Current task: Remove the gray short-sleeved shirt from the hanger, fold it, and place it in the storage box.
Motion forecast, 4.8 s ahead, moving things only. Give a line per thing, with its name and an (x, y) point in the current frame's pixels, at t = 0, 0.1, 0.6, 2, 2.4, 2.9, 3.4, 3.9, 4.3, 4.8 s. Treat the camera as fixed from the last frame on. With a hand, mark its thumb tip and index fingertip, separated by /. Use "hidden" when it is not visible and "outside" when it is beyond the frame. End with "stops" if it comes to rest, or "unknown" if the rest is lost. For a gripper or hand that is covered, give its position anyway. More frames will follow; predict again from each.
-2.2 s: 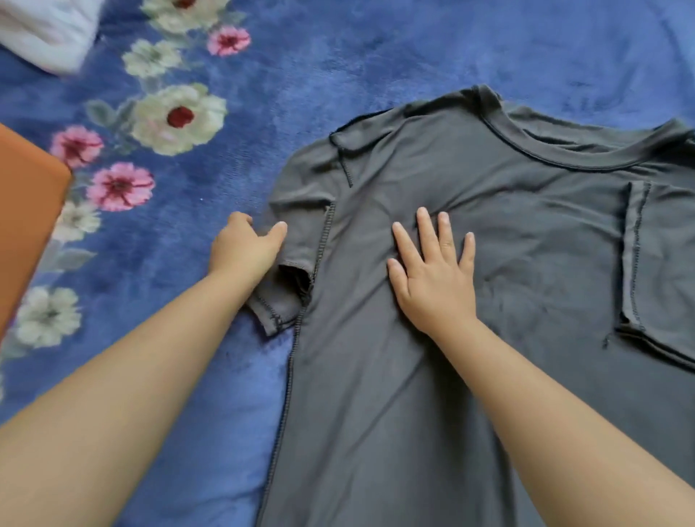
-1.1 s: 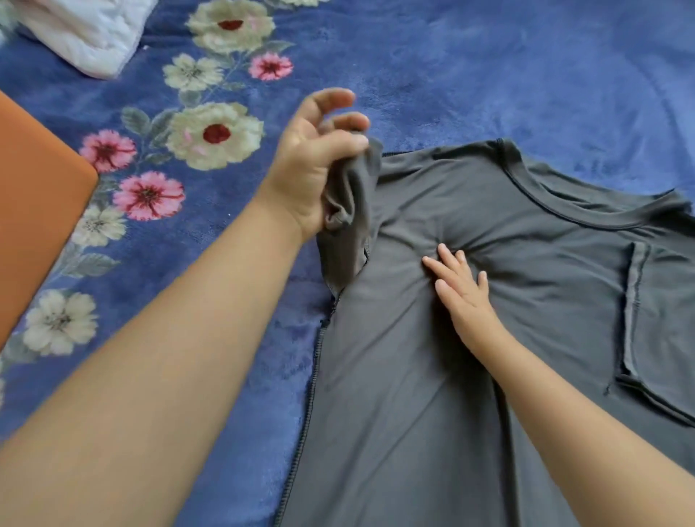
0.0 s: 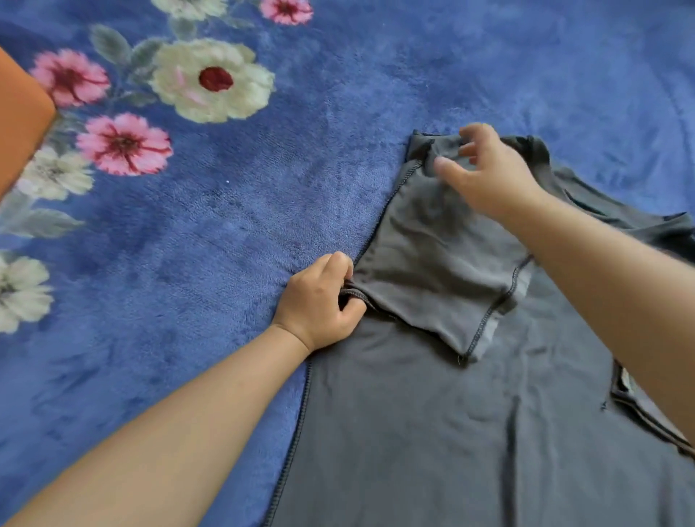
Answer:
gray short-sleeved shirt: (521, 402) (518, 406) (510, 392) (512, 443) (518, 454) (532, 523) outside outside outside outside
left hand: (355, 290)/(347, 274) (356, 289)/(349, 274) (352, 292)/(353, 283) (351, 278)/(339, 259) (365, 415)/(346, 340) outside outside outside outside outside
right hand: (436, 158)/(457, 130) (415, 144)/(428, 111) (392, 114)/(388, 103) (502, 327)/(509, 296) outside/(523, 512) outside outside outside outside outside

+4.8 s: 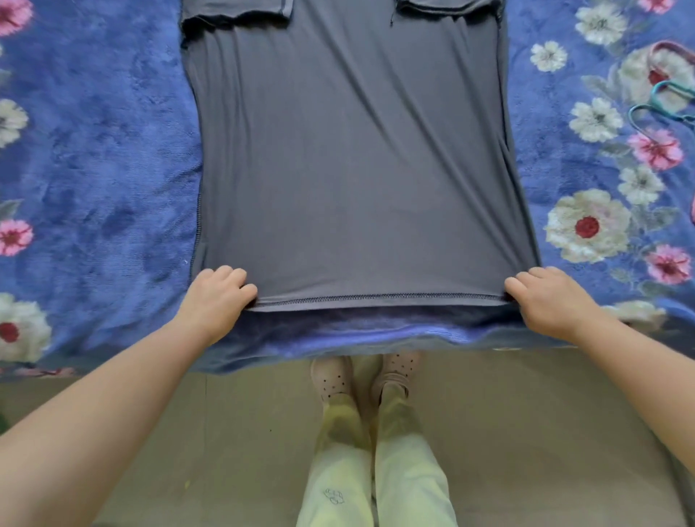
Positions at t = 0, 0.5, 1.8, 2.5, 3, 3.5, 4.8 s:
gray short-sleeved shirt: (353, 103) (347, 104) (337, 99) (345, 100) (348, 113) (348, 87) (341, 80)
left hand: (216, 296)/(232, 302) (216, 265)/(240, 275) outside outside outside (178, 52)/(161, 30) (189, 83)/(190, 65)
right hand: (526, 298)/(527, 302) (504, 260)/(490, 270) (545, 16)/(536, 19) outside outside (470, 81)/(501, 63) (443, 105)/(449, 102)

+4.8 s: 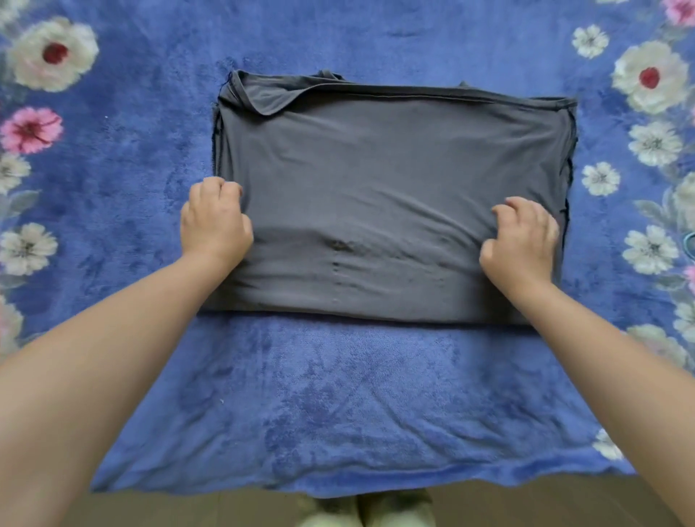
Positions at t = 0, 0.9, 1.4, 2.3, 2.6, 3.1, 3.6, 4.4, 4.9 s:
gray short-sleeved shirt: (386, 204) (389, 216) (376, 208) (475, 234) (470, 226) (391, 190) (311, 188) (300, 194) (298, 197)
left hand: (229, 212)/(228, 189) (251, 101)/(241, 71) (366, 155)/(368, 140) (549, 154)/(571, 151) (550, 127)/(547, 128) (412, 101)/(418, 93) (224, 94)/(243, 85) (237, 222)/(224, 223) (232, 236)/(224, 235)
right hand: (496, 243)/(497, 226) (414, 152)/(415, 125) (536, 203)/(560, 195) (529, 306)/(553, 313) (520, 281)/(554, 289) (453, 277)/(471, 306) (243, 275)/(264, 306) (297, 322)/(293, 278) (337, 296)/(333, 293)

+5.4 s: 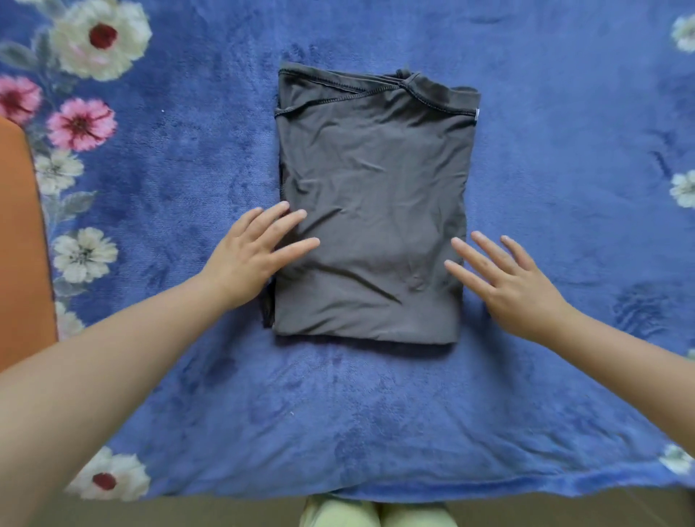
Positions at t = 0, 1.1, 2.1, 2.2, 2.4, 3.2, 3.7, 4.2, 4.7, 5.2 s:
gray short-sleeved shirt: (372, 209) (381, 140) (387, 127) (384, 125) (379, 130) (381, 143) (376, 253) (138, 216) outside outside
left hand: (265, 247)/(311, 234) (324, 113)/(317, 118) (328, 102)/(313, 68) (356, 114)/(344, 87) (353, 132)/(341, 91) (313, 133)/(296, 130) (304, 255)/(301, 223) (41, 199)/(50, 120) outside outside
right hand: (496, 276)/(446, 254) (451, 145)/(458, 157) (455, 95)/(458, 78) (413, 126)/(414, 106) (390, 144)/(397, 114) (435, 152)/(438, 147) (440, 240)/(412, 243) (263, 123)/(226, 133) outside outside

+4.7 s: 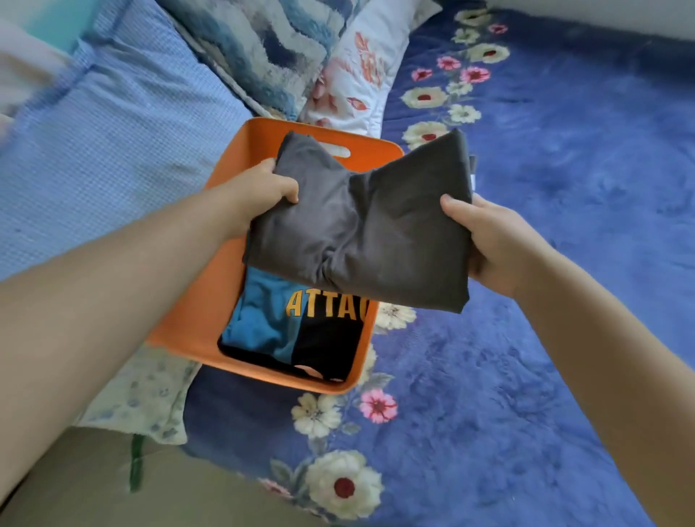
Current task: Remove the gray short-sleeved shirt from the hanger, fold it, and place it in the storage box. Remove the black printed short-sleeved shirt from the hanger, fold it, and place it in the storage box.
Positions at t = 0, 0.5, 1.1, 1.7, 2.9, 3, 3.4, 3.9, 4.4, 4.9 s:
gray short-sleeved shirt: (364, 226) (295, 232) (303, 206) (312, 215) (304, 220) (304, 220) hidden hidden hidden hidden
left hand: (301, 195)/(304, 173) (259, 212)/(254, 193) (275, 213)/(281, 180) (298, 227)/(287, 202) (496, 168)/(467, 157) outside unknown
right hand: (432, 197)/(422, 198) (353, 227)/(359, 225) (362, 215)/(366, 180) (347, 223)/(366, 210) outside/(691, 198) outside unknown

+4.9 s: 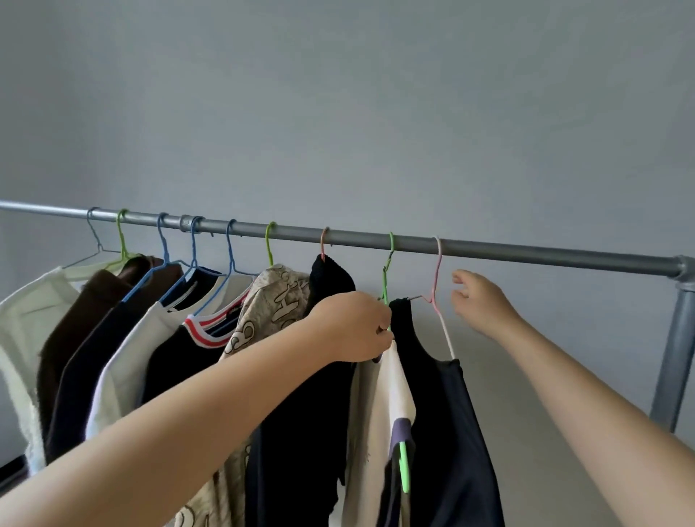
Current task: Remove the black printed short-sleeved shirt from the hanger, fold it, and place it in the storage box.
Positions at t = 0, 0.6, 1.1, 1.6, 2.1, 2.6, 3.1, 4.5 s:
black printed shirt: (451, 440) (420, 427) (414, 424) outside hidden hidden hidden hidden
pale pink hanger: (433, 304) (418, 308) (410, 300) (256, 340) hidden hidden hidden outside
left hand: (389, 323)/(382, 324) (423, 339)/(400, 344) (368, 336)/(364, 346) (168, 412)/(155, 461) unknown
right hand: (452, 290)/(446, 277) (417, 281)/(409, 290) (407, 266)/(402, 273) (229, 286)/(234, 280) outside unknown

